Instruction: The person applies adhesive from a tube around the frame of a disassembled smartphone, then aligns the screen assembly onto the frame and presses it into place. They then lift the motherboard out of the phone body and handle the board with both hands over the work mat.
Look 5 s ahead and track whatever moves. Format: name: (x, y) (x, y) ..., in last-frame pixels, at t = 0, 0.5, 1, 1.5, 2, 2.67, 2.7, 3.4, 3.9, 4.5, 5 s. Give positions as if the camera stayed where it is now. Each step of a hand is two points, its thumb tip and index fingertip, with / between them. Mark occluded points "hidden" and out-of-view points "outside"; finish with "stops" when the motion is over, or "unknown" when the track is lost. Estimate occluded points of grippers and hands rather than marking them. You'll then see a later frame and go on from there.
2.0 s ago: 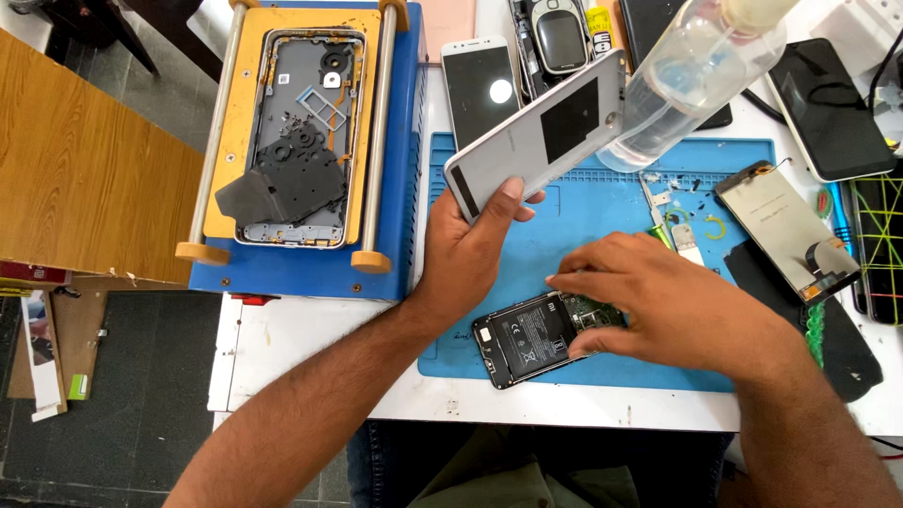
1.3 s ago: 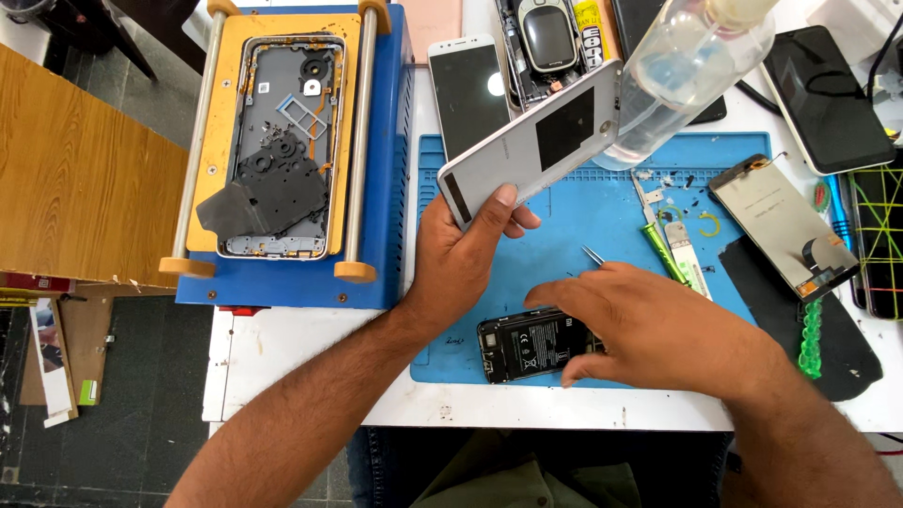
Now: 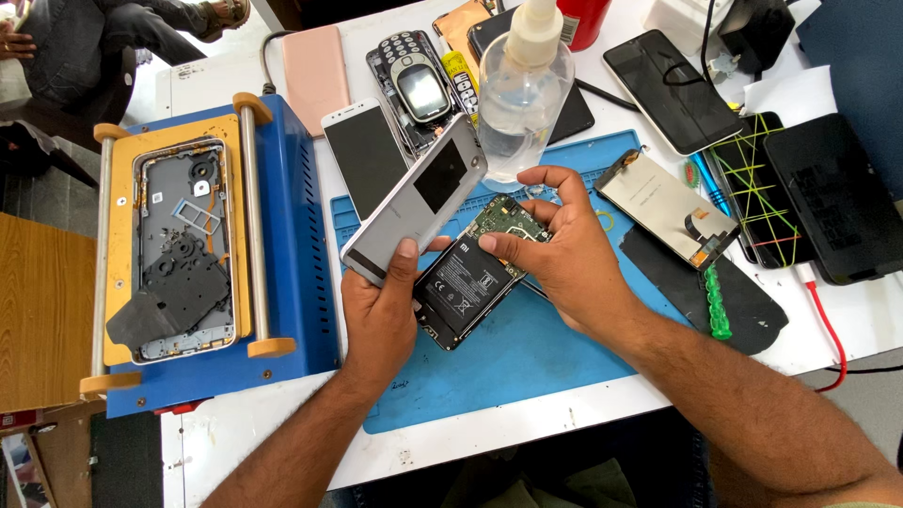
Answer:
silver phone back cover: (416, 198) (417, 206) (352, 210) (419, 318) (438, 376) stops
disassembled smartphone body: (477, 272) (468, 250) (504, 245) (514, 246) (496, 264) (458, 269) (459, 270) (446, 287) (418, 270) (429, 285) (437, 289)
black phone battery: (463, 285) (464, 267) (512, 268) (518, 266) (501, 283) (483, 295) (485, 296) (474, 314) (491, 302) (534, 355) (534, 355)
left hand: (406, 248)/(426, 225) (398, 265)/(412, 227) (348, 267)/(326, 214) (443, 387)/(418, 331) (438, 412)/(463, 430) (457, 285)/(441, 199) (459, 286)/(441, 198) (394, 271)/(452, 215) (358, 238)/(451, 234) (389, 247)/(428, 207) (432, 259)/(434, 236)
right hand: (489, 244)/(519, 181) (491, 247)/(511, 162) (530, 249)/(527, 146) (538, 244)/(532, 139) (517, 265)/(501, 165) (476, 270)/(470, 250) (474, 272)/(468, 253) (466, 292)/(457, 260) (500, 292)/(509, 282) (599, 270)/(602, 246) (660, 153)/(658, 142)

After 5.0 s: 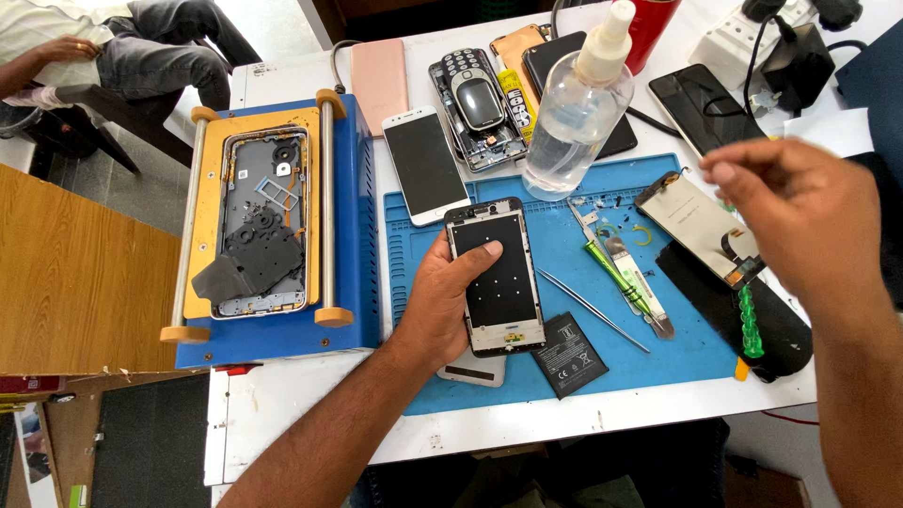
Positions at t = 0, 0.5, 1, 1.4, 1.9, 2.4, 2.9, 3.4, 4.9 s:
disassembled smartphone body: (495, 277) (502, 279) (509, 279) (504, 272) (507, 274) (507, 277) (497, 290) (515, 335) (475, 288)
left hand: (496, 248)/(496, 228) (501, 243)/(512, 219) (513, 236)/(516, 199) (505, 233)/(511, 198) (509, 234)/(515, 201) (509, 236)/(512, 201) (487, 241)/(500, 207) (525, 290)/(544, 276) (451, 227)/(487, 232)
right hand: (716, 168)/(714, 159) outside outside (815, 364)/(849, 334) (751, 349)/(784, 309) (814, 379)/(811, 349) outside (701, 461)/(682, 450) (548, 179)/(592, 75)

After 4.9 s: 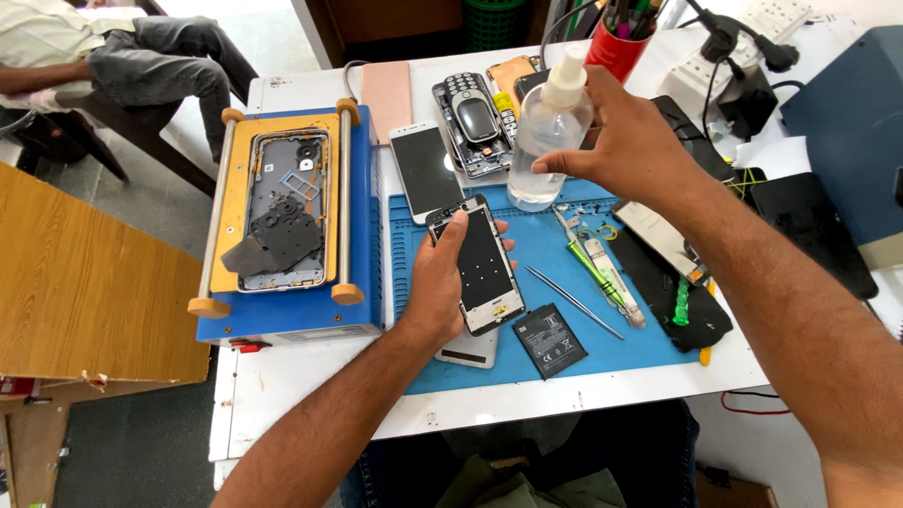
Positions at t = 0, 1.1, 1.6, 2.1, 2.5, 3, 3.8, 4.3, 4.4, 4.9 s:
disassembled smartphone body: (476, 265) (487, 266) (492, 267) (492, 267) (498, 264) (499, 267) (499, 267) stops
phone screen assembly with flex cable: (660, 240) (643, 183) (618, 213) (629, 221) stops
black smartphone: (815, 229) (815, 229) (815, 229) (801, 221) (757, 231) (758, 249) stops
blue and white T-7000 glue tube: hidden hidden hidden hidden hidden hidden (822, 200) (804, 164) (800, 155) (773, 97)
left hand: (457, 211)/(487, 219) (472, 214)/(500, 223) (478, 215)/(500, 218) (480, 215)/(503, 223) (488, 213)/(506, 216) (489, 215)/(507, 215) (490, 217)/(509, 216) (489, 214)/(513, 223) (486, 216)/(510, 222) (504, 237)/(491, 194)
right hand: (538, 175)/(575, 93) (671, 191)/(674, 191) (611, 246)/(632, 245) (775, 246)/(846, 211) (733, 259)/(797, 223) (824, 218)/(838, 221) (815, 227)/(854, 207) outside (888, 47)/outside (727, 135)/(712, 132)

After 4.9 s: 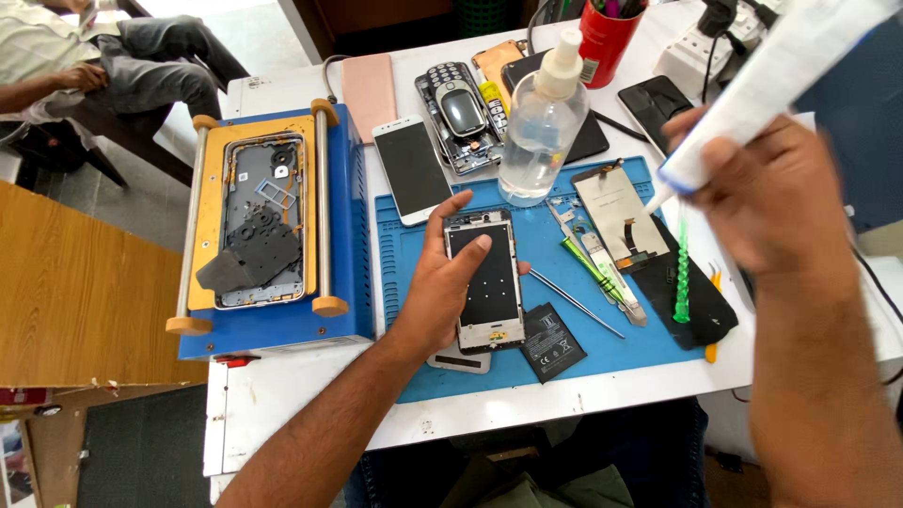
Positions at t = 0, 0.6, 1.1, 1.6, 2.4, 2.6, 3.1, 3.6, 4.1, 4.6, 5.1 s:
disassembled smartphone body: (485, 281) (493, 297) (497, 300) (495, 295) (495, 296) (494, 295) (492, 293) (488, 295) (489, 281) (486, 272) (481, 280)
blue and white T-7000 glue tube: (769, 82) (568, 201) (570, 208) (583, 194) (581, 197) (582, 197) (610, 182) (609, 202) (616, 196) (608, 201) (545, 234)
small white glue cap: (655, 202) (495, 253) (499, 245) (503, 236) (507, 244) (504, 245) (488, 241) (509, 256) (533, 216) stops
left hand: (485, 242)/(471, 196) (510, 256)/(504, 249) (490, 244)/(495, 268) (494, 238)/(501, 243) (492, 243)/(502, 259) (486, 235)/(499, 266) (468, 226)/(481, 267) (511, 253)/(502, 265) (485, 250)/(488, 212) (481, 237)/(482, 199) (456, 224)/(477, 191)
right hand: (719, 126)/(703, 123) (588, 172)/(546, 192) (583, 183)/(553, 188) (610, 170)/(575, 173) (608, 173)/(569, 177) (610, 171)/(572, 176) (666, 143)/(600, 173) (645, 139)/(565, 171) (661, 133)/(578, 161) (673, 155)/(602, 193) (577, 231)/(542, 209)

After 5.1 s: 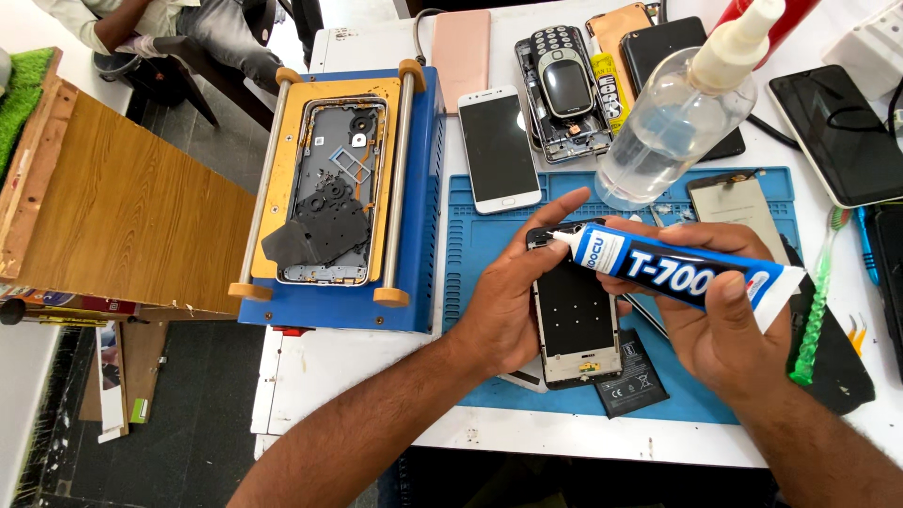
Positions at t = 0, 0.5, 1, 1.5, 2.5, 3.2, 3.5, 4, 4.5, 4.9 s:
disassembled smartphone body: (573, 306) (564, 295) (578, 296) (579, 298) (591, 305) (576, 291) (565, 282) (546, 272) (539, 266) (532, 260)
blue and white T-7000 glue tube: (677, 271) (675, 299) (673, 303) (674, 303) (666, 317) (637, 336) (622, 345) (608, 355) (609, 369) (612, 375)
left hand: (555, 235)/(585, 195) (510, 212)/(589, 195) (524, 219)/(612, 210) (527, 219)/(617, 212) (530, 218)/(630, 211) (509, 209)/(609, 197) (492, 200)/(594, 185) (470, 197)/(571, 172) (459, 196)/(556, 169) (452, 199)/(545, 165)
right hand: (731, 280)/(675, 235) (700, 330)/(659, 270) (686, 338)/(665, 275) (682, 334)/(668, 276) (676, 355)/(657, 298) (638, 376)/(620, 312) (626, 384)/(603, 317) (613, 397)/(588, 331) (612, 401)/(585, 345) (616, 411)/(585, 351)

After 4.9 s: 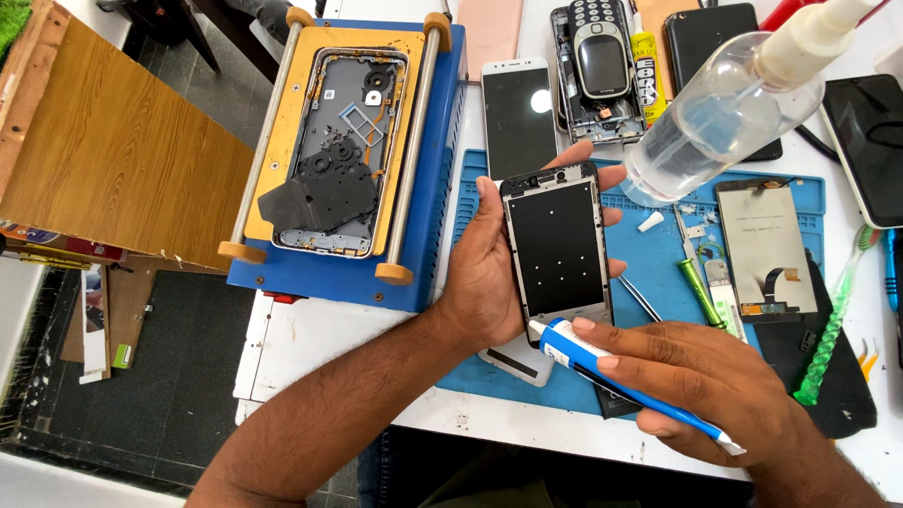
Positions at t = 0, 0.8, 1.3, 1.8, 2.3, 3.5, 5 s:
blue and white T-7000 glue tube: (632, 385) (660, 390) (664, 388) (692, 386) (711, 381) (730, 375) (739, 360)
right hand: (632, 424)/(605, 356) (657, 402)/(625, 361) (664, 396)/(635, 358) (682, 391)/(657, 355) (700, 382)/(671, 346) (724, 375)/(692, 340) (724, 356)/(703, 322)

